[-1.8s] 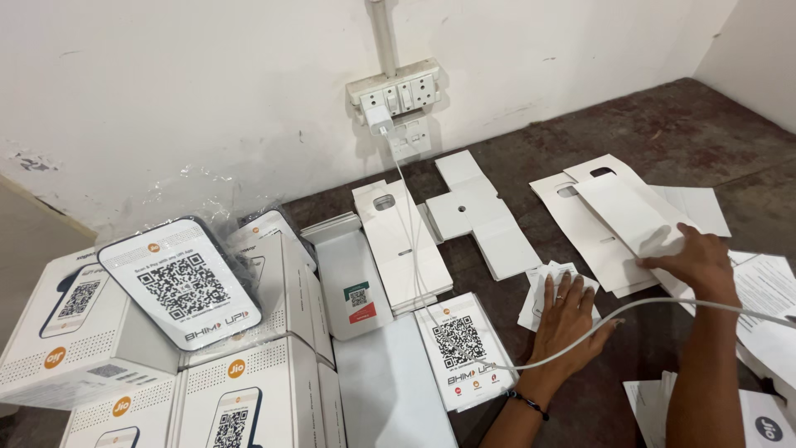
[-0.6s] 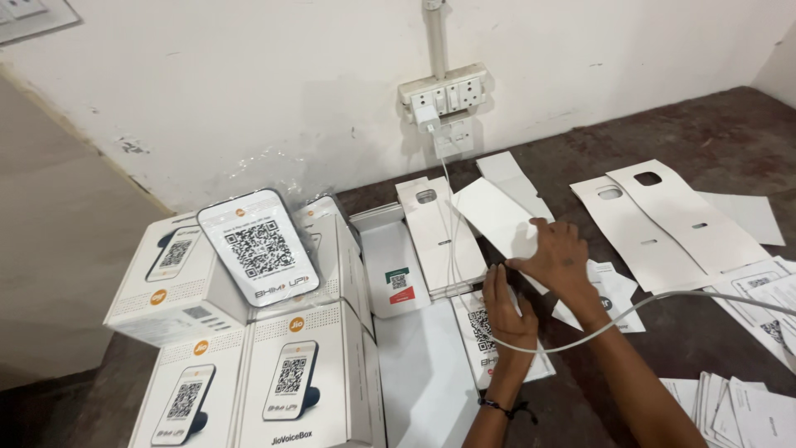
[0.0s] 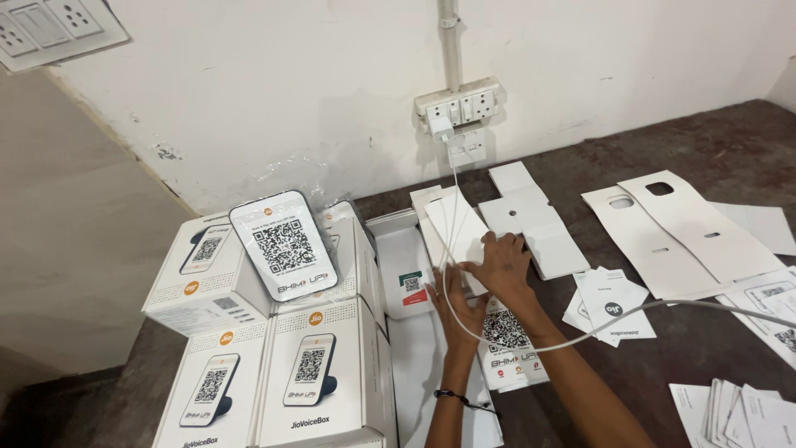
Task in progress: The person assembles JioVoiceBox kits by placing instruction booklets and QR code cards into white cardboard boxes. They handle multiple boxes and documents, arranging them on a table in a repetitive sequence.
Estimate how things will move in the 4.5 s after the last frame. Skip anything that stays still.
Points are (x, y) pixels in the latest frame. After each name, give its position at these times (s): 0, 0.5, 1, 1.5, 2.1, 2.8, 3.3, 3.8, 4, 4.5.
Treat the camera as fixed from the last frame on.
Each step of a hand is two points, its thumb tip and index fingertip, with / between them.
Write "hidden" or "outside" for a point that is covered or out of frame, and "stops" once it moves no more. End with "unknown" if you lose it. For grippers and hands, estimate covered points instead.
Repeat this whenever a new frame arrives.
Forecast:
white cardboard insert with cutouts: (698, 227) (698, 227) (698, 227) (698, 227) (698, 227) (698, 227) (676, 226) (599, 207) (552, 201) (506, 215)
left hand: (488, 297)/(454, 268) (470, 302)/(444, 269) (460, 297)/(441, 270) (455, 294)/(444, 271) (461, 294)/(445, 273) (476, 300)/(472, 288) (480, 300)/(473, 287) (468, 300)/(461, 274) (464, 300)/(459, 273) (458, 290)/(447, 272)
right hand: (463, 268)/(489, 242) (495, 303)/(482, 259) (487, 291)/(490, 257) (485, 286)/(487, 255) (517, 272)/(519, 248) (680, 273)/(731, 234) (676, 271)/(720, 238) (607, 242)/(651, 201) (560, 247)/(596, 199) (513, 254)/(549, 210)

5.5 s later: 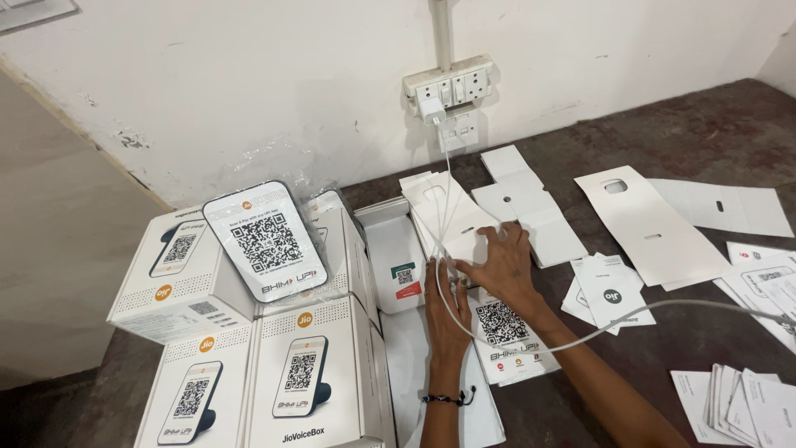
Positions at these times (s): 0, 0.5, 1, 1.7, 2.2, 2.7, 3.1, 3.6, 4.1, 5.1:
white cardboard insert with cutouts: (647, 227) (647, 227) (647, 227) (647, 227) (647, 227) (647, 227) (647, 227) (644, 222) (638, 220) (515, 218)
left hand: (459, 282)/(441, 260) (468, 284)/(439, 261) (452, 281)/(435, 262) (451, 287)/(437, 267) (450, 285)/(441, 269) (456, 288)/(444, 268) (460, 286)/(451, 270) (464, 290)/(455, 274) (462, 288)/(450, 271) (455, 286)/(446, 267)
right hand: (456, 266)/(484, 232) (483, 281)/(478, 242) (490, 280)/(479, 238) (489, 269)/(485, 244) (493, 276)/(486, 250) (555, 238)/(557, 212) (634, 264)/(684, 224) (625, 271)/(677, 229) (636, 266)/(689, 223) (531, 260)/(563, 209)

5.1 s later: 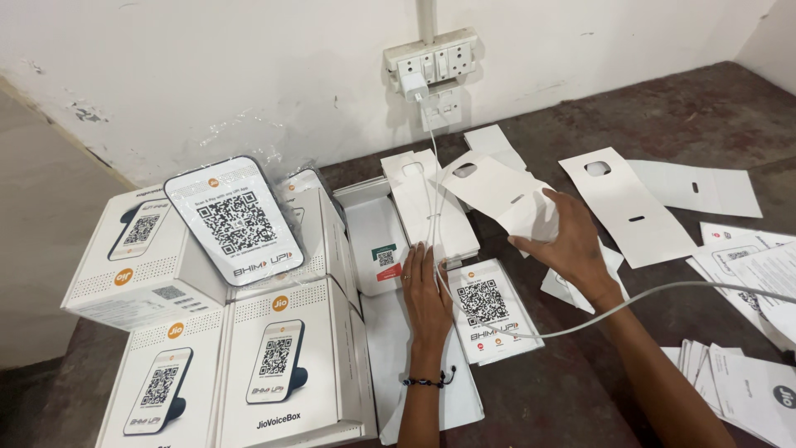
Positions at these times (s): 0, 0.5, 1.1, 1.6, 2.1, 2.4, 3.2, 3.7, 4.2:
white cardboard insert with cutouts: (501, 198) (460, 202) (432, 205) stops
right hand: (515, 242)/(548, 190) (472, 248)/(500, 204) (471, 263)/(468, 226) (471, 257)/(467, 226) (475, 256)/(467, 225) (473, 256)/(464, 225) (473, 255)/(465, 224) (561, 220)/(583, 182) (607, 247)/(659, 212)

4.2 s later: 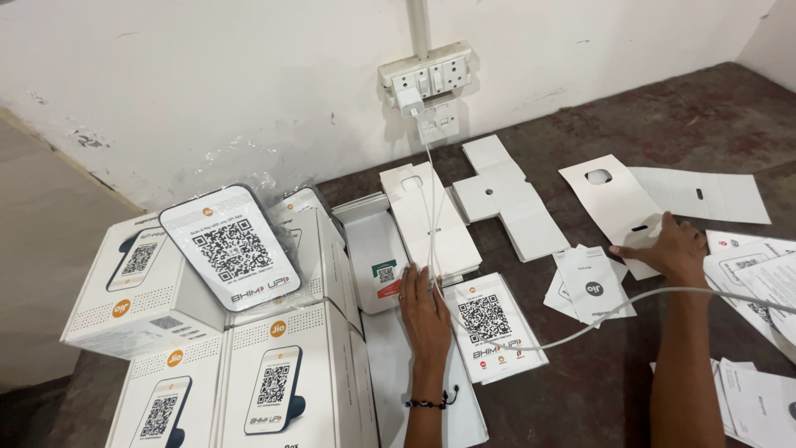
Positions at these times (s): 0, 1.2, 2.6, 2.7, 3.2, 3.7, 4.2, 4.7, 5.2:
white cardboard insert with cutouts: (626, 215) (485, 208) (439, 229) (438, 228) (431, 224) stops
right hand: (613, 256)/(665, 219) (485, 251)/(519, 192) (483, 281)/(462, 239) (480, 275)/(463, 238) (476, 266)/(463, 240) (472, 269)/(462, 239) (469, 278)/(472, 233) (470, 278)/(471, 234) (526, 248)/(527, 217)

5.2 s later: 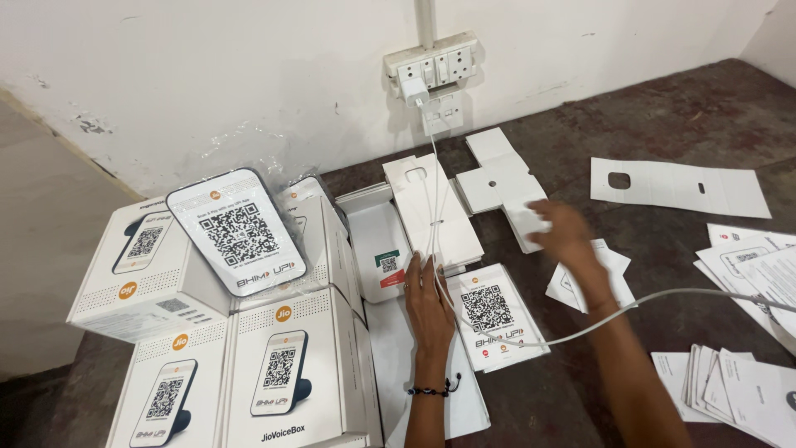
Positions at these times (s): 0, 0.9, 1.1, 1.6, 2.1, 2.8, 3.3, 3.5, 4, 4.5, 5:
greyish-white cardboard insert with cutouts: (678, 187) (678, 187) (678, 187) (661, 182) (620, 187) (615, 184) (616, 152) (555, 146) (467, 186) (429, 207) (428, 210)
right hand: (529, 239)/(530, 208) (596, 267)/(606, 241) (599, 237)/(617, 218) (601, 197)/(638, 189) (604, 216)/(621, 169) (639, 218)/(669, 179) (627, 190)/(661, 166) (574, 194)/(605, 165) (477, 224)/(520, 191) (450, 245)/(483, 218) (476, 265)/(468, 225)

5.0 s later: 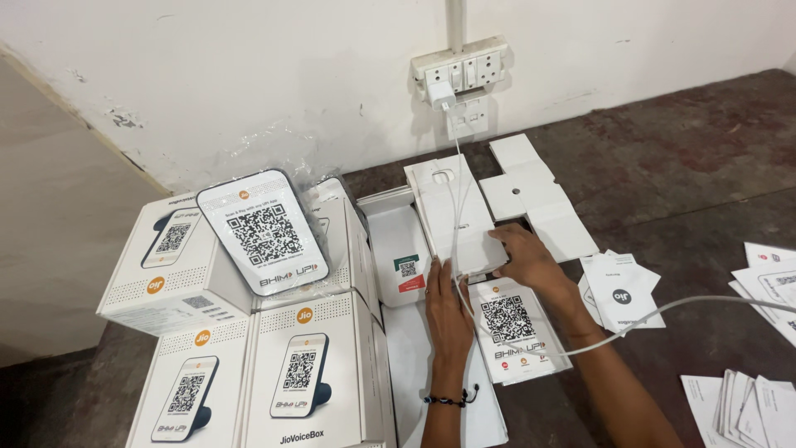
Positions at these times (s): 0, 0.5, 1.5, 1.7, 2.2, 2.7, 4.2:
right hand: (498, 274)/(492, 233) (501, 268)/(494, 233) (502, 270)/(493, 224) (499, 269)/(494, 225) (496, 269)/(499, 228) (495, 273)/(497, 229) (527, 268)/(524, 233)

